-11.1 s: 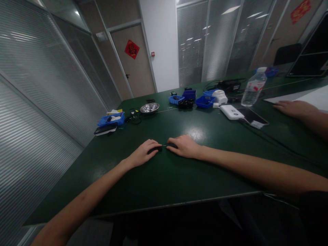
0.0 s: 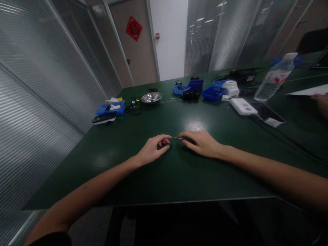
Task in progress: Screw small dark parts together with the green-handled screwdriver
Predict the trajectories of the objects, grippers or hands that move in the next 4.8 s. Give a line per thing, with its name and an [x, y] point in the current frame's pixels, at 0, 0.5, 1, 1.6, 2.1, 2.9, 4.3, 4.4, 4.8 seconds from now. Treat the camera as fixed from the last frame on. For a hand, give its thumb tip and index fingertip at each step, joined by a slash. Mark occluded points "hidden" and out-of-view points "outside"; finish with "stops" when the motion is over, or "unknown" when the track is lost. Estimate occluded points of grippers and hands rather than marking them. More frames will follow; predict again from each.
green-handled screwdriver: [187, 140] [184, 145] [183, 147] [186, 143] [183, 148] [186, 138] stops
left hand: [170, 148]/[173, 140] [168, 148]/[171, 145] [170, 150]/[173, 147] [169, 149]/[171, 144] [171, 151]/[172, 147] [170, 152]/[172, 138] [88, 136]/[88, 136] stops
right hand: [184, 143]/[180, 137] [182, 149]/[178, 145] [181, 150]/[176, 146] [183, 146]/[180, 143] [181, 151]/[176, 146] [183, 140]/[181, 137] stops

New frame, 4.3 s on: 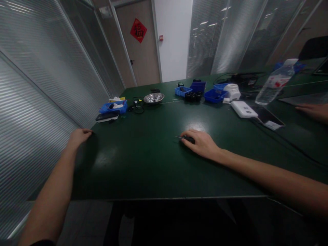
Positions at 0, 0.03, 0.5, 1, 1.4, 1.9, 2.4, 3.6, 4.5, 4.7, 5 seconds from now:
green-handled screwdriver: [187, 139] [187, 139] [188, 139] [188, 139] [187, 139] [188, 139] [188, 139] [185, 148] [182, 146] [185, 142] [186, 141]
left hand: [92, 133]/[92, 132] [92, 133]/[92, 132] [90, 133]/[90, 132] [90, 134]/[90, 132] [90, 133]/[88, 133] [90, 133]/[87, 135] [98, 130]/[94, 133] [169, 151]/[171, 147] [171, 153]/[175, 145] [171, 153]/[174, 137] [171, 153]/[172, 148]
right hand: [184, 140]/[182, 138] [184, 141]/[182, 138] [184, 141]/[182, 138] [184, 141]/[182, 138] [184, 141]/[182, 138] [184, 141]/[182, 138] [184, 141]/[182, 138] [182, 150]/[179, 147] [179, 148]/[175, 144] [181, 144]/[179, 140] [182, 143]/[180, 139]

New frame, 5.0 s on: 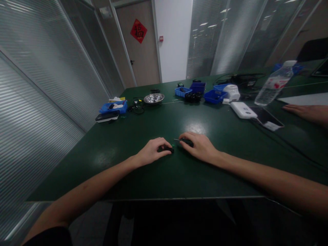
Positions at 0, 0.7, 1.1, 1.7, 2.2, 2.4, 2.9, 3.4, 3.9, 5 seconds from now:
small black and green part: [166, 149] [142, 135] [97, 132] [93, 132] hidden hidden hidden hidden hidden hidden
left hand: [171, 154]/[172, 149] [145, 137]/[146, 135] [101, 133]/[97, 133] [98, 133]/[93, 135] [94, 133]/[91, 130] [93, 134]/[92, 132] [92, 134]/[91, 132] [91, 134]/[92, 132] [91, 133]/[91, 132] [93, 133]/[94, 132]

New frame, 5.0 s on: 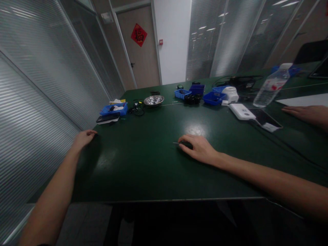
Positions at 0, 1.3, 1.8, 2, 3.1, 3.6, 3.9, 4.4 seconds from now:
left hand: [94, 135]/[95, 134] [95, 136]/[95, 135] [95, 137]/[95, 135] [95, 137]/[95, 135] [170, 151]/[174, 139] [169, 151]/[170, 149] stops

